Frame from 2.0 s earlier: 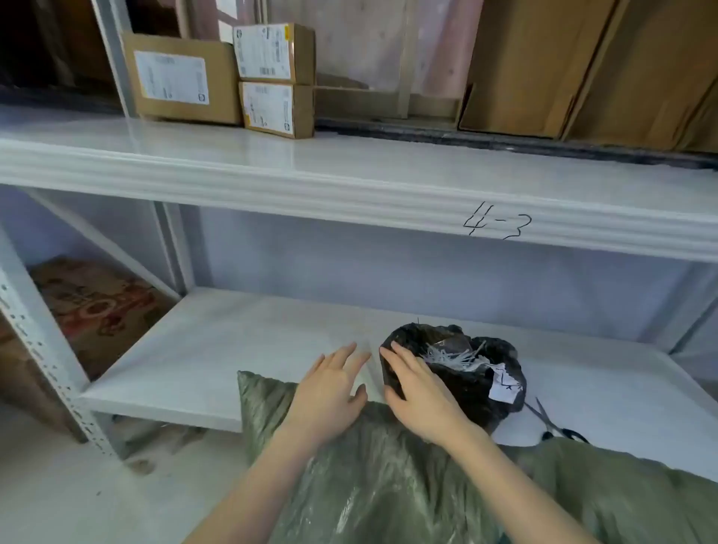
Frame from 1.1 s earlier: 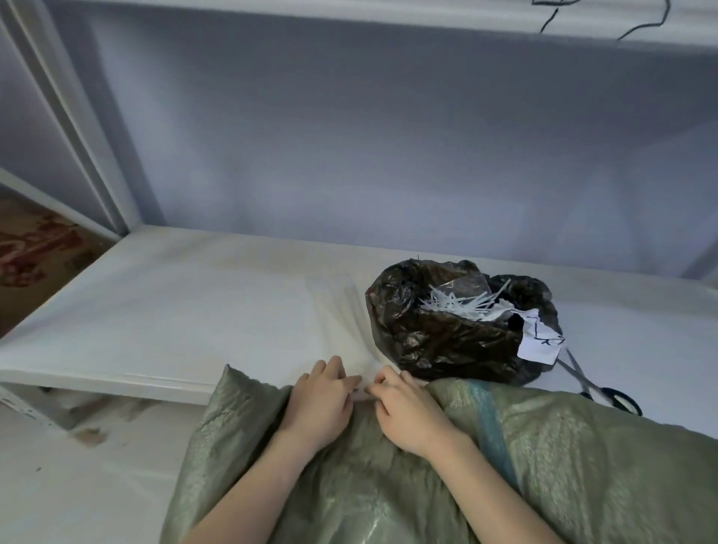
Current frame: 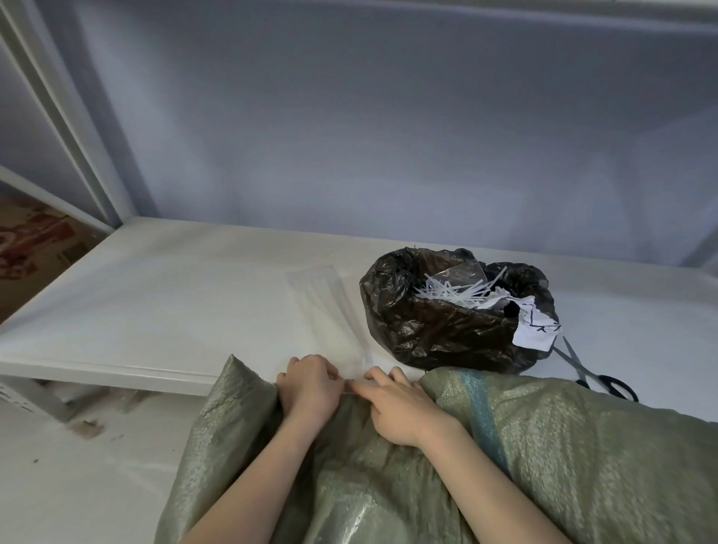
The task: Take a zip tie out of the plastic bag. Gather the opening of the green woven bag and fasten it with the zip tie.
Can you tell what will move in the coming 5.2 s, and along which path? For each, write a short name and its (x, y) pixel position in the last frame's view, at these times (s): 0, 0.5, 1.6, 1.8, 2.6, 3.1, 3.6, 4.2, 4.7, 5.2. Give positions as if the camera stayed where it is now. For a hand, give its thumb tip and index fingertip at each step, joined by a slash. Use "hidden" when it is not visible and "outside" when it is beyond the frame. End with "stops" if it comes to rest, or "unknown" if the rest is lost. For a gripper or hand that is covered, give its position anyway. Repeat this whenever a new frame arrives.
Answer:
green woven bag: (438, 469) (438, 469) (438, 469) (438, 469) (438, 469) (438, 469) (461, 503) (507, 454) (493, 458) (517, 463)
white zip tie: (346, 387) (350, 369) hidden hidden hidden outside outside outside outside outside
left hand: (336, 368)/(336, 369) (345, 356)/(352, 361) unknown

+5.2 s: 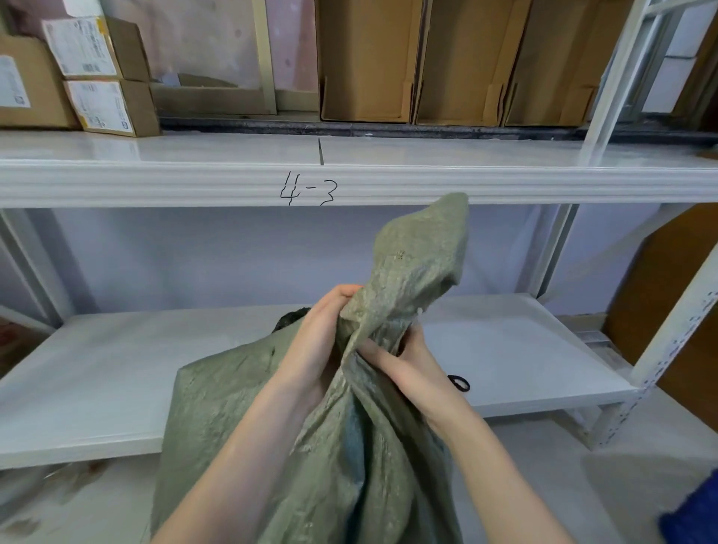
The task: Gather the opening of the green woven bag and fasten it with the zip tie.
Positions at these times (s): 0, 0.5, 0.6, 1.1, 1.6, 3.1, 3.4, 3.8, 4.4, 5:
green woven bag: (342, 415) (336, 421) (351, 424) (340, 416) (331, 429) (316, 422) (327, 427) (322, 418) (331, 421) (323, 432)
white zip tie: (418, 314) hidden hidden hidden hidden hidden hidden (402, 333) (361, 349) (351, 342)
left hand: (363, 296)/(383, 295) (351, 307)/(364, 327) (350, 317)/(363, 325) (316, 306)/(331, 309) (291, 318)/(325, 373) (318, 268)/(342, 271) (364, 373)/(363, 328) (323, 352)/(326, 340) (325, 336)/(329, 329) (318, 314)/(325, 319)
right hand: (347, 336)/(381, 313) (368, 343)/(364, 297) (371, 341)/(366, 296) (333, 350)/(351, 311) (352, 333)/(359, 307) (305, 344)/(324, 305) (331, 338)/(334, 313) (394, 294)/(389, 312) (377, 322)/(365, 340) (341, 340)/(329, 352)

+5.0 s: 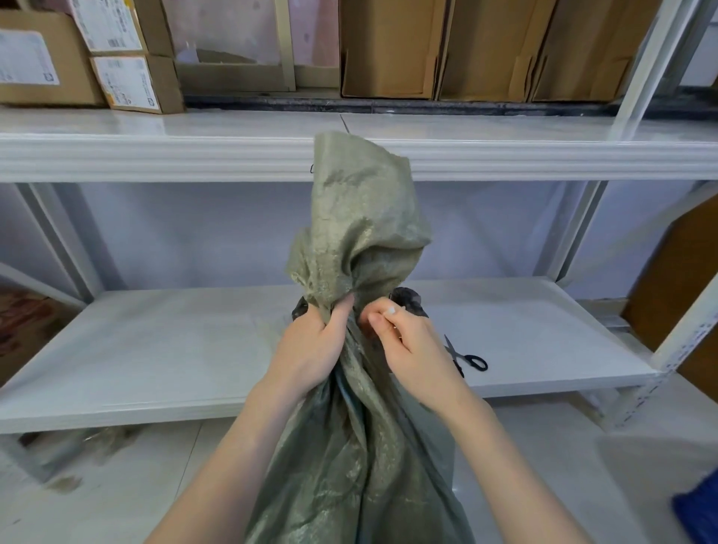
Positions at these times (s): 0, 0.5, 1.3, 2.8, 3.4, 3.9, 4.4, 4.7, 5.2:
green woven bag: (357, 398) (355, 407) (359, 408) (346, 434) (347, 439) (351, 442) (349, 447) stops
white zip tie: (381, 315) (363, 323) (384, 312) (356, 335) (366, 329) (358, 304) (369, 312) stops
left hand: (350, 288)/(354, 294) (348, 294)/(357, 287) (360, 289)/(358, 304) (345, 323)/(321, 327) (311, 326)/(328, 284) (371, 320)/(357, 300) (361, 314)/(368, 315) (361, 318)/(369, 320) (368, 320)/(363, 313)
right hand: (372, 313)/(360, 325) (350, 324)/(354, 333) (371, 310)/(383, 334) (339, 339)/(337, 330) (349, 342)/(363, 341) (361, 321)/(359, 319) (370, 317)/(358, 302) (367, 320)/(358, 296) (363, 311)/(351, 294)

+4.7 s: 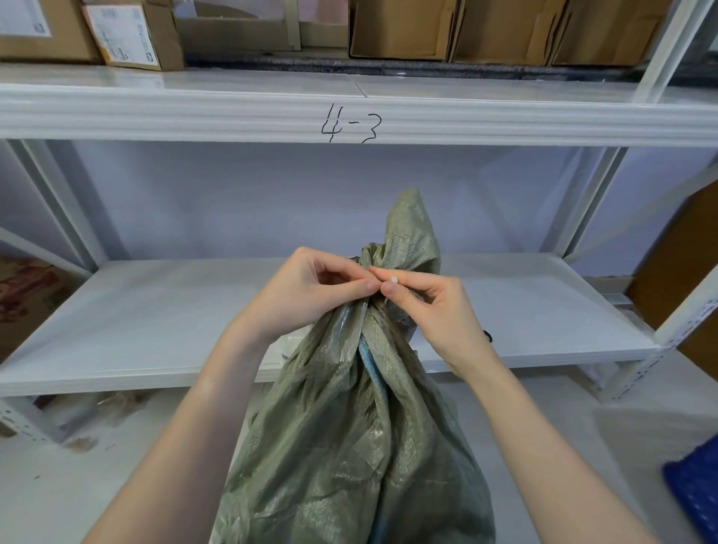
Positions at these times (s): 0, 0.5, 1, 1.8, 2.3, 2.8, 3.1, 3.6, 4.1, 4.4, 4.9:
green woven bag: (361, 409) (363, 409) (361, 410) (365, 412) (366, 411) (364, 412) (365, 413) (363, 416) (364, 417) (361, 417) (362, 426)
white zip tie: (381, 280) (380, 278) (384, 285) (384, 286) (379, 289) (389, 289) (392, 286) (393, 287) (398, 291) (397, 289) (381, 286)
left hand: (375, 284)/(383, 286) (382, 286)/(376, 279) (392, 289)/(392, 276) (379, 291)/(381, 289) (381, 294)/(379, 293) (376, 298)/(372, 299) (370, 298)/(365, 298) (369, 302)/(364, 305) (370, 303)/(366, 302) (364, 304)/(361, 303) (381, 306)/(372, 253)
right hand: (381, 286)/(371, 262) (376, 277)/(364, 260) (389, 276)/(382, 249) (398, 265)/(405, 300) (377, 278)/(386, 324) (387, 275)/(401, 314) (407, 266)/(414, 304) (369, 286)/(389, 323) (388, 281)/(391, 320) (391, 278)/(393, 318) (380, 295)/(393, 288)

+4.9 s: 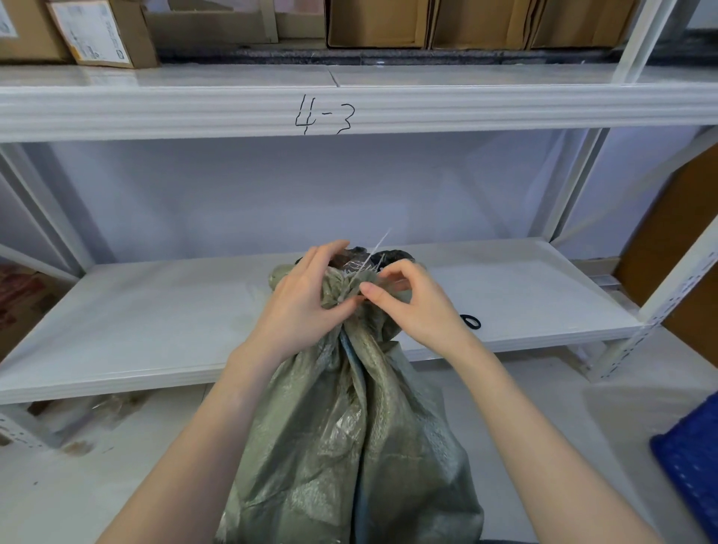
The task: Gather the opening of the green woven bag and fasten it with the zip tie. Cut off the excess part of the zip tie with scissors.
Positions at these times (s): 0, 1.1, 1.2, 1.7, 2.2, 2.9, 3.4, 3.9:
green woven bag: (353, 415) (301, 366) stops
white zip tie: (361, 269) (361, 269) (361, 269) (361, 269) (361, 269) (361, 269) (361, 269) (349, 284)
black-handled scissors: (468, 321) (468, 321) (468, 321) (452, 315) (463, 322) (431, 261) (379, 338) (366, 332)
left hand: (361, 295)/(351, 244) (456, 336)/(453, 296) (452, 337)/(450, 301) (450, 340)/(443, 306) (454, 337)/(447, 297) (391, 283)/(399, 267) (322, 270)/(335, 257) (354, 268)/(358, 257)
right hand: (360, 285)/(374, 278) (475, 326)/(489, 296) (470, 327)/(483, 300) (454, 325)/(464, 322) (470, 328)/(472, 329) (409, 272)/(435, 286) (352, 350)/(406, 363) (344, 342)/(395, 350)

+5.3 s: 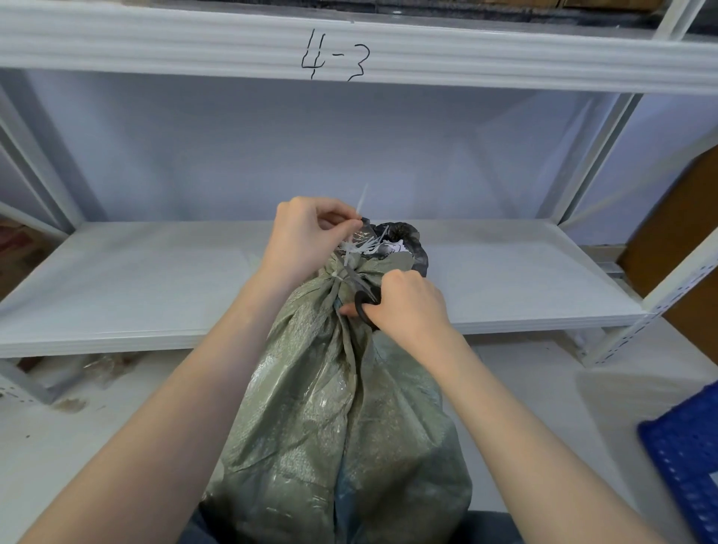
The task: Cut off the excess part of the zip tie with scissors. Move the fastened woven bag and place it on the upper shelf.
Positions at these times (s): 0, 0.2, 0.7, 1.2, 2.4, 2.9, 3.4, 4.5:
white zip tie: (348, 252) (333, 277) stops
black-handled scissors: (363, 292) (380, 273) (428, 242) (431, 239) (440, 289) stops
white zip tie tail piece: hidden (356, 195) (411, 252) (413, 250) (427, 255) (377, 202) (355, 227) hidden
left hand: (359, 222)/(360, 222) (354, 201)/(355, 205) (426, 253)/(408, 271) (416, 249)/(410, 274) (423, 252)/(424, 250) (373, 199)/(379, 200) (350, 225)/(361, 225) (315, 325)/(302, 279)
right hand: (337, 303)/(384, 303) (364, 283)/(402, 301) (417, 267)/(434, 286) (431, 267)/(446, 251) (442, 306)/(437, 301) (420, 236)/(414, 226) (382, 242)/(371, 235) (354, 305)/(347, 285)

